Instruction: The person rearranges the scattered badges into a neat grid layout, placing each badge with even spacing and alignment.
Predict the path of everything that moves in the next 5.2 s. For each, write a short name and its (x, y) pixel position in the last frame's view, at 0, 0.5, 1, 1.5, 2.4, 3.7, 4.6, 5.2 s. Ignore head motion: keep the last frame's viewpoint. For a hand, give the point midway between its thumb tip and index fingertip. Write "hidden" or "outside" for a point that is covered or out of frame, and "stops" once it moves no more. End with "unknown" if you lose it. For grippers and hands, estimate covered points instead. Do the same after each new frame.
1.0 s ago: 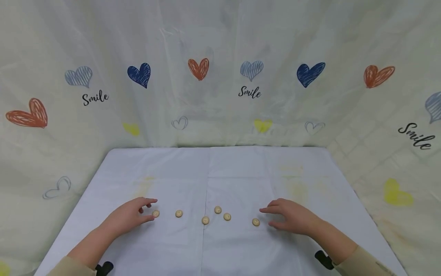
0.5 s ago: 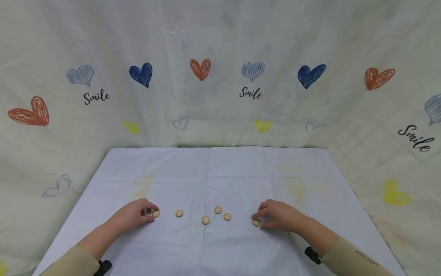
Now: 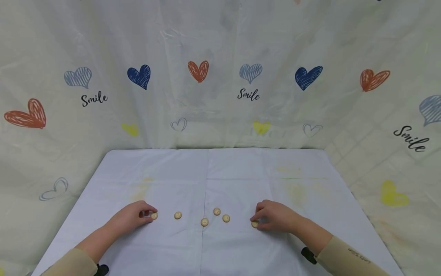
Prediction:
round tan badge: (254, 224) (256, 221) (252, 213) (236, 195) (218, 184) stops
right hand: (261, 226) (262, 223) (258, 216) (242, 197) (223, 186) (242, 214) (232, 221) (233, 216)

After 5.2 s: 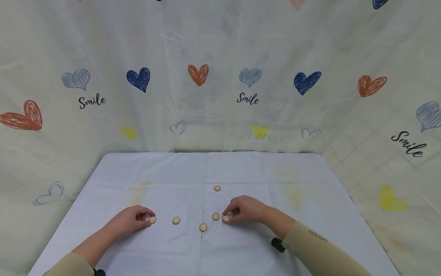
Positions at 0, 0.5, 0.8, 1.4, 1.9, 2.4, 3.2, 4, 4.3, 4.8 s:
round tan badge: (226, 219) (231, 205) (233, 194) (234, 188) stops
right hand: (232, 221) (237, 207) (239, 196) (239, 190) (243, 193) (246, 199) (223, 216) stops

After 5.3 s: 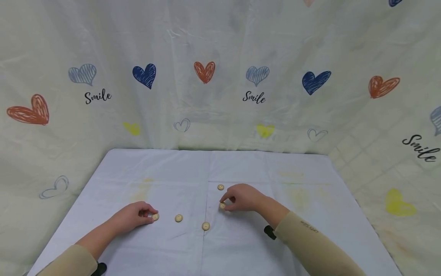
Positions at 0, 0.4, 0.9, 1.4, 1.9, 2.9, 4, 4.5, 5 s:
round tan badge: (223, 205) (244, 193) (257, 186) stops
round tan badge: (206, 226) (206, 226) (206, 226) (206, 226) (206, 226) (206, 226) (207, 221) (219, 214) (256, 203)
right hand: (229, 208) (250, 195) (263, 189) (264, 189) (264, 192) (227, 217) (213, 225) (226, 217) (261, 206)

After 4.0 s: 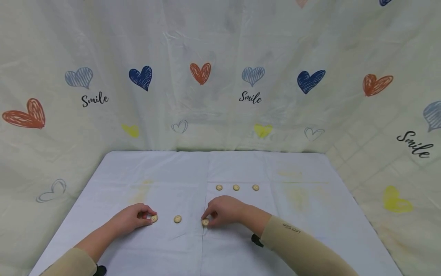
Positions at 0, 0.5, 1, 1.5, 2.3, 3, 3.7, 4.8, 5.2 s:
round tan badge: (205, 222) (218, 214) (254, 202) (259, 201) stops
right hand: (211, 225) (224, 217) (259, 205) (266, 204) (264, 199) (242, 201) (196, 214) (183, 222) (184, 223)

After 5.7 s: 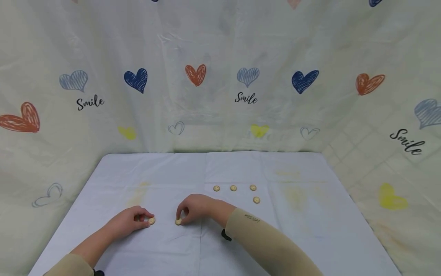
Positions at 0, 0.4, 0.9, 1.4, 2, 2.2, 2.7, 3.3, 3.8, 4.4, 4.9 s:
round tan badge: (178, 222) (179, 220) (179, 222) (180, 222) (192, 211) (207, 204) (242, 193) (236, 197) stops
right hand: (186, 222) (190, 218) (186, 224) (187, 223) (199, 213) (213, 206) (247, 196) (242, 200) (248, 198) (262, 198) (263, 201)

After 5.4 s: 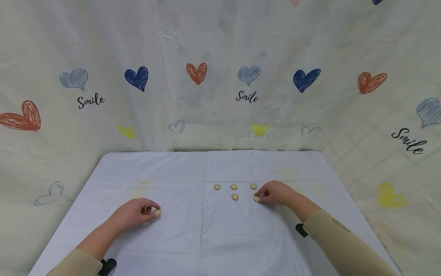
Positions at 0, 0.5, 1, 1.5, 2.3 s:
round tan badge: (158, 212) (182, 203) (211, 199) (217, 198) (215, 197)
left hand: (163, 214) (188, 206) (218, 201) (222, 200) (217, 199)

